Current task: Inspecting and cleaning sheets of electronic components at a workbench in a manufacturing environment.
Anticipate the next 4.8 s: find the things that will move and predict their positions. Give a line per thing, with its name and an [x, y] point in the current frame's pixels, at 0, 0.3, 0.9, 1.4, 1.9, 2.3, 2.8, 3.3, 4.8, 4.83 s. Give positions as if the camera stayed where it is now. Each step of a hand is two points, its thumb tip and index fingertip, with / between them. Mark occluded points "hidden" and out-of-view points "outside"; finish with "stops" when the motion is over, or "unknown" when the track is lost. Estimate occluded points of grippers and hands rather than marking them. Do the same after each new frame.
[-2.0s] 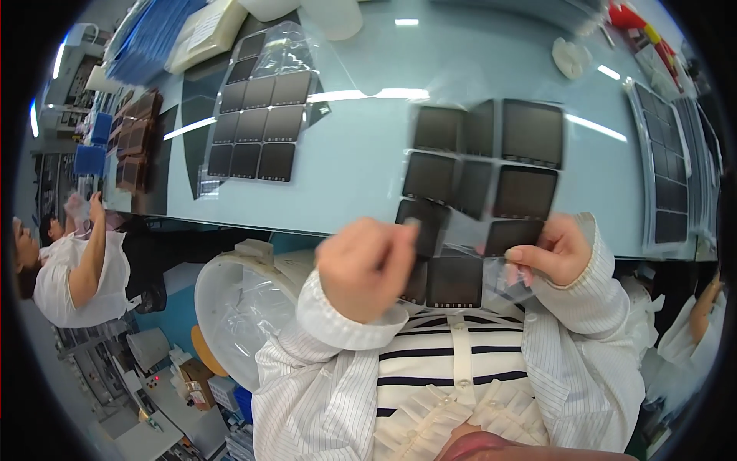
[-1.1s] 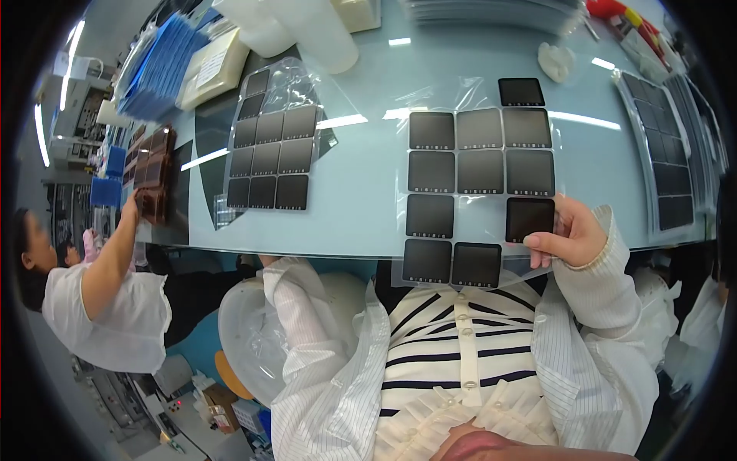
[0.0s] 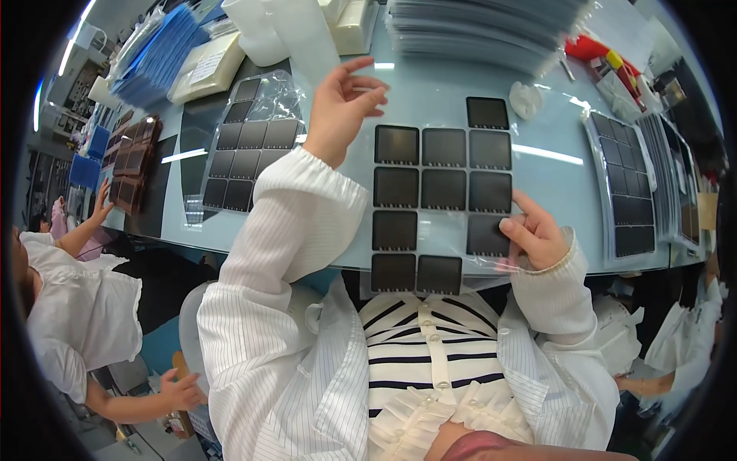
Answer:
clear film sheet with a grid of black panels: [443, 196] [421, 179] stops
clear film sheet partly filled with black panels: [253, 143] [253, 143] [253, 143] [274, 138] [236, 142] [262, 283] [312, 332] [332, 328] [315, 291] [316, 291]
black square panel: [246, 90] [246, 90] [246, 90] [253, 86] [189, 70] [224, 166] [278, 217] [332, 262] [384, 106] [385, 106]
black square panel: [238, 112] [238, 112] [238, 112] [246, 110] [189, 109] [198, 253] [279, 315] [319, 319] [256, 249] [256, 248]
black square panel: [229, 136] [229, 136] [229, 136] [214, 140] [196, 146] [204, 301] [256, 334] [290, 315] [251, 301] [251, 300]
black square panel: [252, 135] [252, 135] [252, 135] [267, 133] [232, 137] [262, 321] [297, 369] [310, 362] [305, 322] [306, 321]
left hand: [383, 91]/[376, 66] [369, 89]/[377, 69] [346, 91]/[345, 79] [252, 127]/[220, 136] [196, 131]/[201, 123] [212, 295]/[193, 207] [270, 340]/[280, 264] [295, 333]/[325, 294] [259, 295]/[259, 245] [259, 294]/[260, 247]
right hand: [503, 232]/[498, 190] [494, 255]/[511, 188] [497, 266]/[498, 227] [507, 242]/[504, 219] [521, 235]/[514, 211] [334, 239]/[279, 139] [322, 308]/[292, 238] [378, 322]/[328, 262] [385, 117]/[388, 105] [386, 117]/[388, 105]

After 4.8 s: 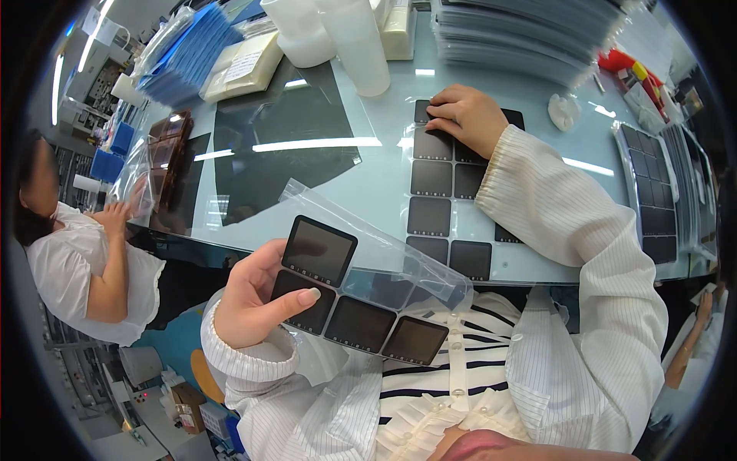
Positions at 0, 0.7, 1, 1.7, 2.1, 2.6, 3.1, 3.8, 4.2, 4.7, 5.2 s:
clear film sheet partly filled with black panels: [368, 294] [363, 312] [386, 328] [339, 325] [355, 286] [363, 290] [371, 296] [408, 265] [379, 312] [364, 364] [372, 349]
black square panel: [319, 250] [337, 251] [361, 281] [486, 235] [480, 127] [467, 116] [473, 115] stops
black square panel: [302, 303] [318, 303] [333, 318] [276, 328] [276, 310] [290, 311] [304, 302] [340, 264] [319, 270] [364, 338] [422, 371]
black square panel: [359, 324] [378, 329] [389, 340] [334, 344] [349, 313] [359, 318] [372, 312] [419, 275] [387, 288] hidden hidden
left hand: [314, 297]/[315, 249] [335, 299]/[343, 271] [361, 330]/[356, 316] [295, 332]/[299, 307] [277, 308]/[281, 282] [293, 309]/[298, 286] [308, 298]/[318, 279] [345, 318]/[356, 278] [333, 308]/[343, 285] [360, 369]/[368, 358] [352, 370]/[375, 350]
right hand: [431, 124]/[433, 112] [370, 299]/[359, 231] [373, 316]/[360, 251] [498, 261]/[474, 195] [479, 138]/[479, 117] [473, 127]/[474, 116] [477, 136]/[477, 111] [433, 239]/[410, 208] [397, 346]/[369, 254] [373, 370]/[330, 293] [445, 385]/[408, 335]

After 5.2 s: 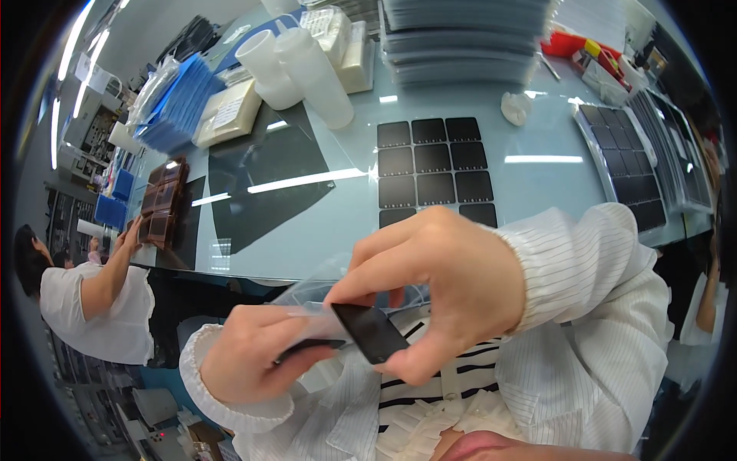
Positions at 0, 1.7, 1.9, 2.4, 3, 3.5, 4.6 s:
clear film sheet partly filled with black panels: [328, 317] [338, 312] [331, 330] [320, 279] [279, 177] stops
black square panel: [371, 332] [437, 222] stops
black square panel: hidden [379, 315] [378, 343] [465, 337] [488, 265] [479, 260] [472, 236]
left hand: [327, 353]/[342, 330] [326, 336]/[343, 276] [338, 359]/[354, 305] [265, 299]/[253, 221] [249, 187]/[228, 168] [359, 241]/[355, 217] [368, 236]/[372, 205]
right hand: [400, 352]/[358, 303] [393, 351]/[384, 272] [391, 352]/[382, 289] [480, 340]/[464, 287] [492, 282]/[495, 250] [486, 277]/[492, 253] [504, 90]/[507, 83]

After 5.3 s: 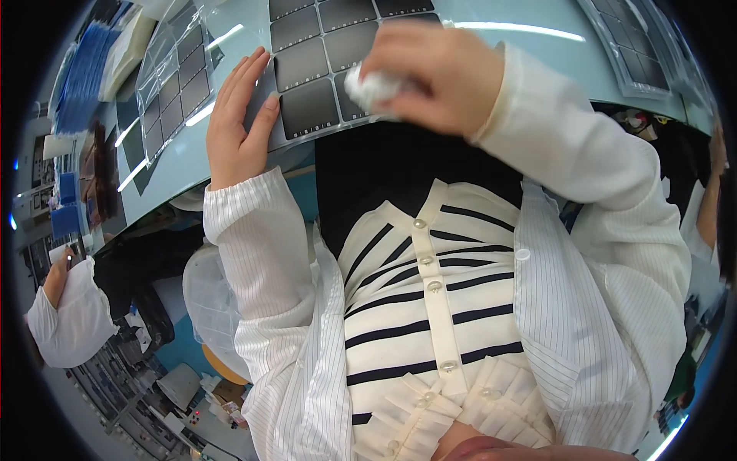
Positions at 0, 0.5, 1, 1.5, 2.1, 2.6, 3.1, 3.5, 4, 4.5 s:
crumpled white wiping cloth: [371, 88] [445, 29] [344, 26] [294, 103] outside [282, 64] [286, 4] [282, 45] [281, 30] outside
right hand: [387, 90]/[370, 68] [448, 51]/[444, 27] [347, 22]/[344, 0] [312, 114]/[299, 87] outside [304, 77]/[299, 52] [296, 21]/[300, 0] [291, 57]/[299, 33] [290, 51]/[294, 27] [298, 20]/outside

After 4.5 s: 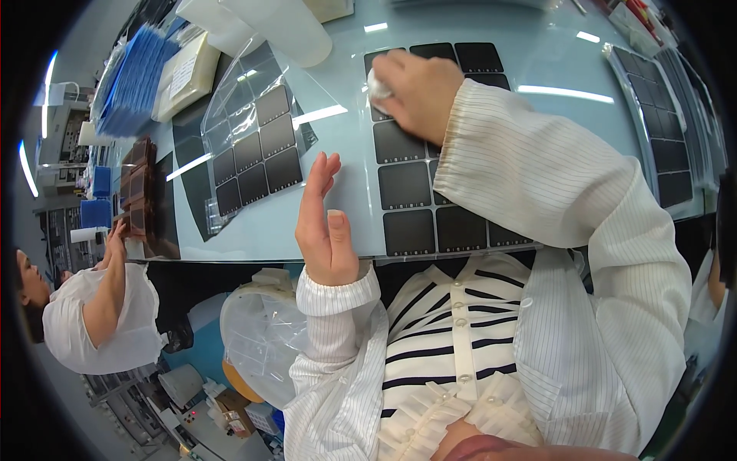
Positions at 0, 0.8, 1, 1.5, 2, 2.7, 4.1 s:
crumpled white wiping cloth: [379, 86] [392, 117] [389, 150] [413, 83] [394, 133] [412, 93] [435, 189]
right hand: [377, 112]/[383, 90] [395, 131]/[403, 106] [397, 168]/[401, 145] [413, 100]/[421, 78] [401, 145]/[403, 122] [412, 96]/[415, 82] [450, 204]/[441, 185]

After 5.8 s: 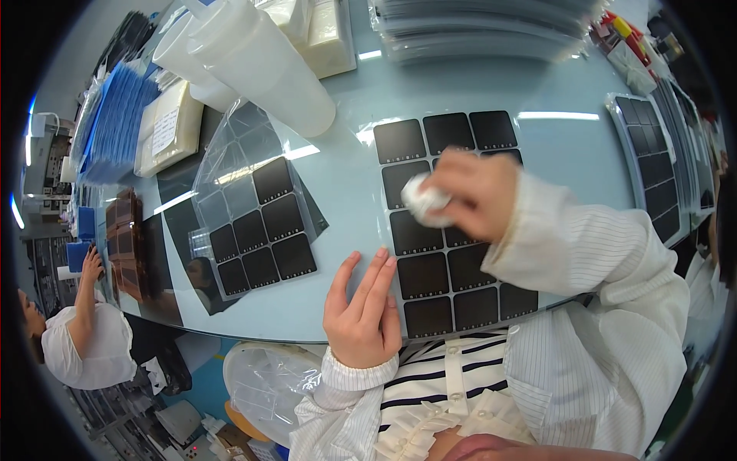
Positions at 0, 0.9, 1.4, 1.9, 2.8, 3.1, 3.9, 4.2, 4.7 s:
crumpled white wiping cloth: [425, 199] [425, 142] [518, 131] [477, 117] [508, 230] [478, 298] [580, 147] stops
right hand: [444, 193]/[441, 177] [432, 135]/[433, 117] [512, 149]/[513, 135] [477, 125]/[481, 107] [508, 240]/[514, 223] [483, 299]/[483, 284] [576, 142]/[589, 114] [592, 259]/[570, 225] [539, 259]/[543, 245]

